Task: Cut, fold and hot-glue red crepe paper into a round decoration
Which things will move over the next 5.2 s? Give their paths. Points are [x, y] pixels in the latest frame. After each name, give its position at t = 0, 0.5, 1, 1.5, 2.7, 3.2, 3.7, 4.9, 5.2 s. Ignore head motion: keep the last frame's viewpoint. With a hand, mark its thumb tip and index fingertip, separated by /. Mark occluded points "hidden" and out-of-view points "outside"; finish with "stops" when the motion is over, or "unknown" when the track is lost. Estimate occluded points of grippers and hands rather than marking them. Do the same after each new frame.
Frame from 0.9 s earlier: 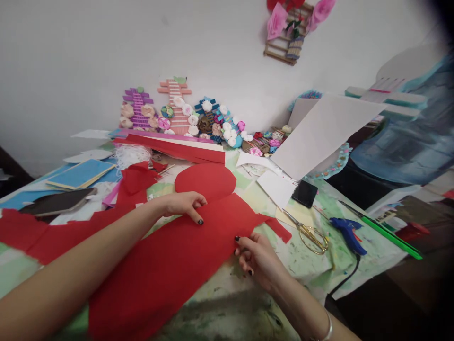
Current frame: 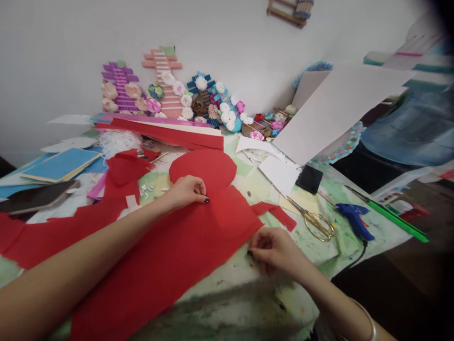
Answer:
long red crepe paper sheet: [170, 258] [168, 258] [174, 256] [170, 254] [191, 256] [188, 258] [187, 257] [184, 251] [181, 250]
right hand: [252, 253]/[255, 253] [275, 226]/[260, 221] [235, 196]/[231, 194] [229, 201]/[227, 198] [242, 202]/[243, 196] [244, 194]/[246, 199] [242, 197]/[245, 200] [240, 197]/[249, 205] [239, 198]/[246, 204]

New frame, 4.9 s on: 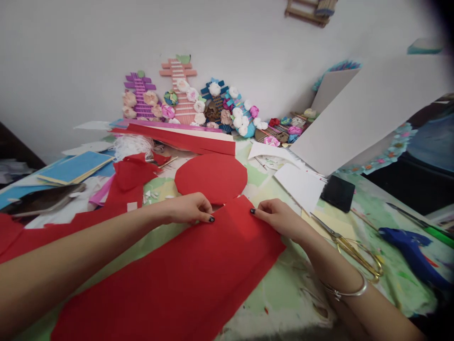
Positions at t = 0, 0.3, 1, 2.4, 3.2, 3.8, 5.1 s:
long red crepe paper sheet: [181, 277] [178, 275] [176, 275] [171, 282] [170, 283] [170, 284] [165, 290]
left hand: [216, 222]/[204, 225] [214, 219]/[203, 223] [206, 215]/[202, 219] [196, 228]/[192, 228] [197, 229]/[192, 227] [198, 230]/[191, 227] [236, 243]/[245, 212]
right hand: [252, 211]/[264, 223] [251, 212]/[260, 221] [250, 215]/[259, 224] [250, 216]/[258, 225] [250, 217]/[256, 225] [247, 216]/[251, 224] [246, 216]/[250, 220]

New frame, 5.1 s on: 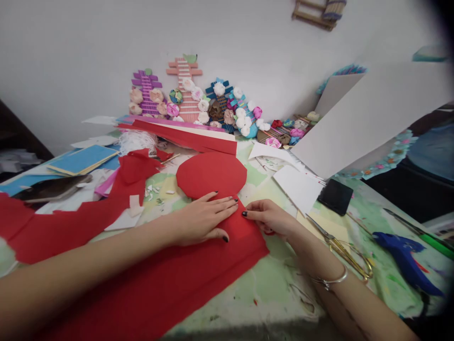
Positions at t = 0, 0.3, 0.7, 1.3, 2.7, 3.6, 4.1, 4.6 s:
long red crepe paper sheet: [163, 277] [164, 278] [162, 277] [179, 274] [215, 183] [224, 171] [224, 170] [252, 201]
red disc with white tab: [211, 175] [211, 175] [211, 175] [219, 168] [175, 86] [160, 100] [156, 77] [230, 76]
left hand: [231, 238]/[242, 209] [229, 245]/[239, 210] [225, 242]/[239, 210] [227, 209]/[224, 222] [228, 148]/[227, 152] [217, 142]/[214, 146] [216, 135]/[215, 137] [243, 147]/[242, 152]
right hand: [243, 214]/[247, 217] [241, 214]/[245, 217] [239, 208]/[244, 216] [247, 198]/[248, 204] [264, 191]/[263, 200] [257, 194]/[260, 202] [246, 206]/[246, 206] [278, 242]/[229, 212]

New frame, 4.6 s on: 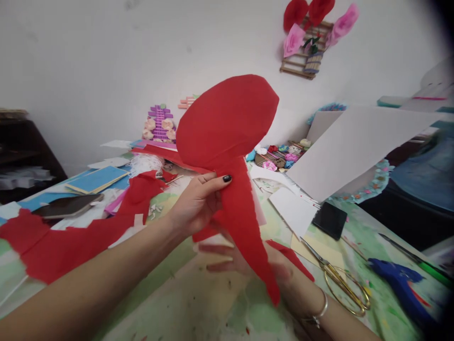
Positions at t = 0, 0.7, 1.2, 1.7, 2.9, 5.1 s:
long red crepe paper sheet: [241, 223] [280, 199] [266, 199] [252, 212] [249, 232] [183, 246]
red disc with white tab: [227, 122] [209, 135] [205, 140] [211, 157] [218, 183] [217, 184]
left hand: [234, 179]/[234, 181] [227, 183]/[226, 186] [221, 184]/[220, 185] [214, 191]/[214, 189] [218, 210]/[209, 208] [210, 207]/[210, 204]
right hand: [263, 260]/[224, 232] [306, 197]/[310, 188] [310, 197]/[313, 190] [285, 214]/[285, 205] [282, 204]/[281, 207] [154, 218]/[156, 221]

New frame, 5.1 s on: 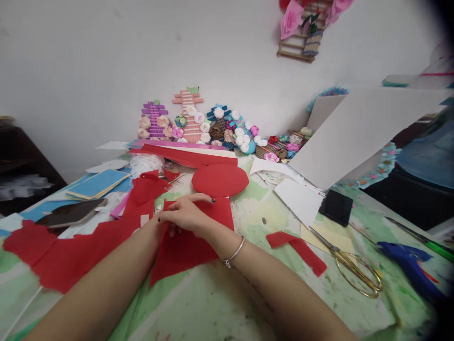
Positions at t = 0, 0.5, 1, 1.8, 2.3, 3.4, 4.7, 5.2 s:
long red crepe paper sheet: [193, 244] [187, 247] [200, 230] [215, 232] [229, 215] [248, 179] [239, 204] [247, 205]
red disc with white tab: [221, 180] [219, 180] [218, 180] [224, 179] [239, 160] [298, 140] [237, 129] [234, 130]
left hand: [216, 203]/[216, 200] [210, 206]/[210, 204] [212, 207]/[218, 204] [228, 208]/[229, 208] [219, 190]/[216, 192] [235, 200]/[240, 203] [231, 179]/[233, 174] [226, 186]/[230, 172]

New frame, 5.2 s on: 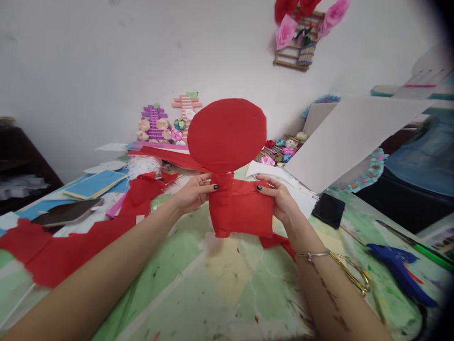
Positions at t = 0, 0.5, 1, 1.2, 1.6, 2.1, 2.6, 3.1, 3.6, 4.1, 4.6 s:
long red crepe paper sheet: [240, 207] [236, 205] [233, 210] [227, 216] [226, 221] [228, 218] [228, 215] [229, 212] [248, 203] [237, 184] [232, 189]
red disc with white tab: [227, 134] [219, 141] [223, 147] [230, 155] [229, 152] [219, 168] [213, 177] [186, 171] stops
left hand: [220, 187]/[224, 174] [220, 190]/[222, 178] [221, 193]/[223, 181] [223, 198]/[227, 186] [221, 198]/[226, 182] unknown
right hand: [258, 189]/[258, 178] [255, 190]/[256, 181] [243, 192]/[242, 181] [236, 197]/[233, 192] [233, 201]/[235, 202] [227, 210]/[226, 211] unknown

